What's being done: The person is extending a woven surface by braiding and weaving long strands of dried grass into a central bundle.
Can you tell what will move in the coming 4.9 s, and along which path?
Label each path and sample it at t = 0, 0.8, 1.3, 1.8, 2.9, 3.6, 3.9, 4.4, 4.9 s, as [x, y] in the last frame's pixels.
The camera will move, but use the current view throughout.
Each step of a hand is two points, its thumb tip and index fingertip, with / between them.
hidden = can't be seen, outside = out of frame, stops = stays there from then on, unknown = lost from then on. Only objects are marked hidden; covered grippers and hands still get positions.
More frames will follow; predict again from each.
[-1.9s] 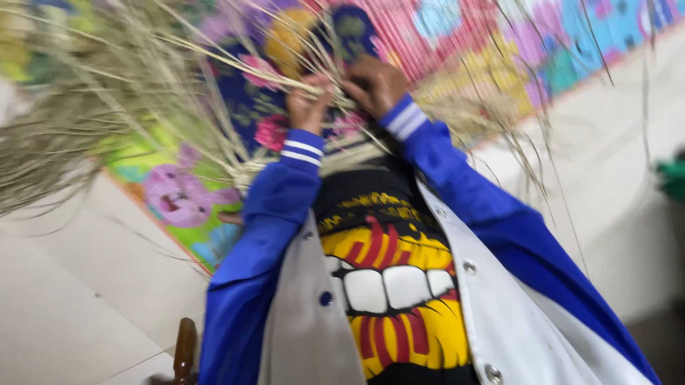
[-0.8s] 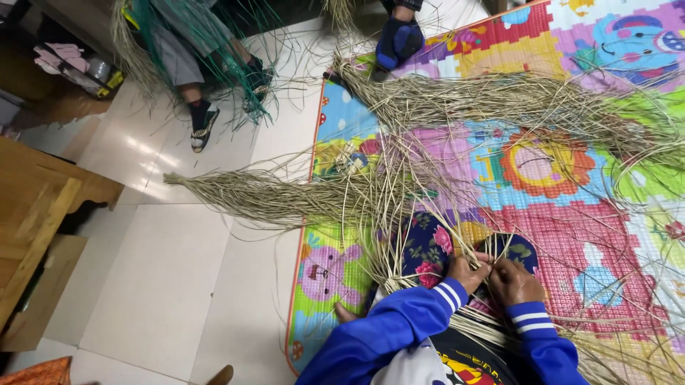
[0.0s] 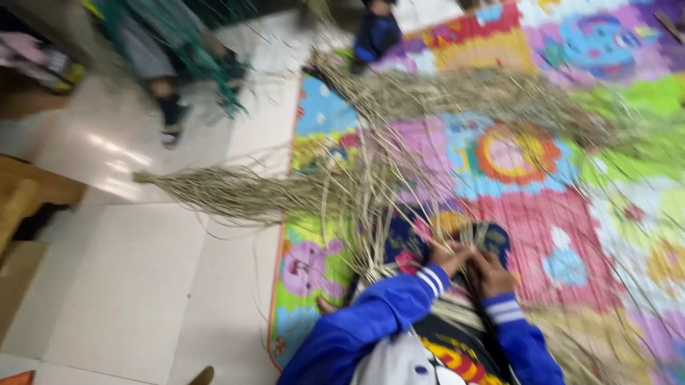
partly woven dried grass bundle: [469, 257] [334, 141] [321, 127] [317, 120] [312, 117] [313, 120] [314, 120] [310, 121] [321, 112]
left hand: [471, 248]/[465, 247] [335, 128]/[328, 127] [314, 104]/[312, 110] [310, 100]/[309, 103] [301, 105]/[305, 109] [304, 118]/[301, 112] [304, 119]/[300, 112] [297, 116]/[297, 110] [327, 134]/[300, 91]
right hand: [471, 262]/[471, 249] [335, 143]/[339, 142] [330, 129]/[331, 117] [323, 108]/[327, 108] [321, 108]/[327, 104] [323, 114]/[321, 108] [339, 115]/[325, 106] [324, 120]/[328, 108] [337, 125]/[335, 112]

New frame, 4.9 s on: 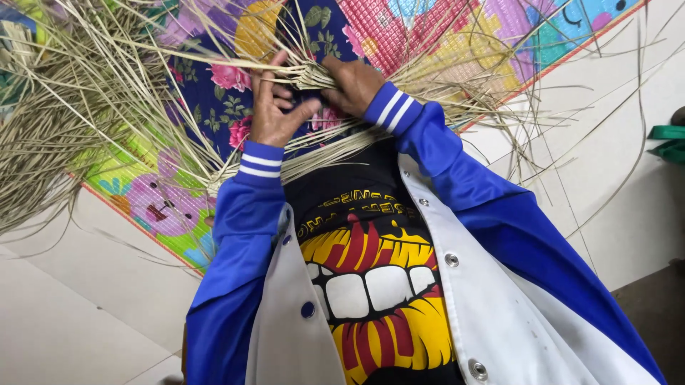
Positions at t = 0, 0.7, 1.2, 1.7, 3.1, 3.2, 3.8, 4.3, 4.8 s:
partly woven dried grass bundle: [309, 76] [303, 83] [314, 60] [306, 72] [308, 83] stops
left hand: [317, 99]/[285, 53] [310, 54]/[294, 53] [299, 68]/[287, 41] [298, 86]/[292, 67] [299, 78]/[301, 75] stops
right hand: [328, 90]/[325, 76] [321, 80]/[320, 75] [331, 73]/[331, 61] [325, 81]/[329, 69] [322, 81]/[327, 78] [323, 78]/[325, 77] [318, 85]/[328, 81] stops

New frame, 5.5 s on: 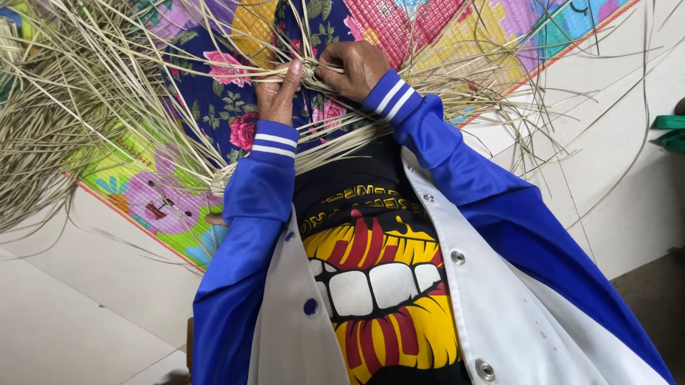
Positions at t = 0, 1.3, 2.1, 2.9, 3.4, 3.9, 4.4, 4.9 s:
right hand: [321, 70]/[327, 72] [319, 65]/[330, 67] [316, 67]/[327, 68] [317, 69]/[324, 66] [308, 59]/[328, 65] [308, 59]/[328, 67] [316, 75]/[328, 72] [310, 70]/[329, 68]

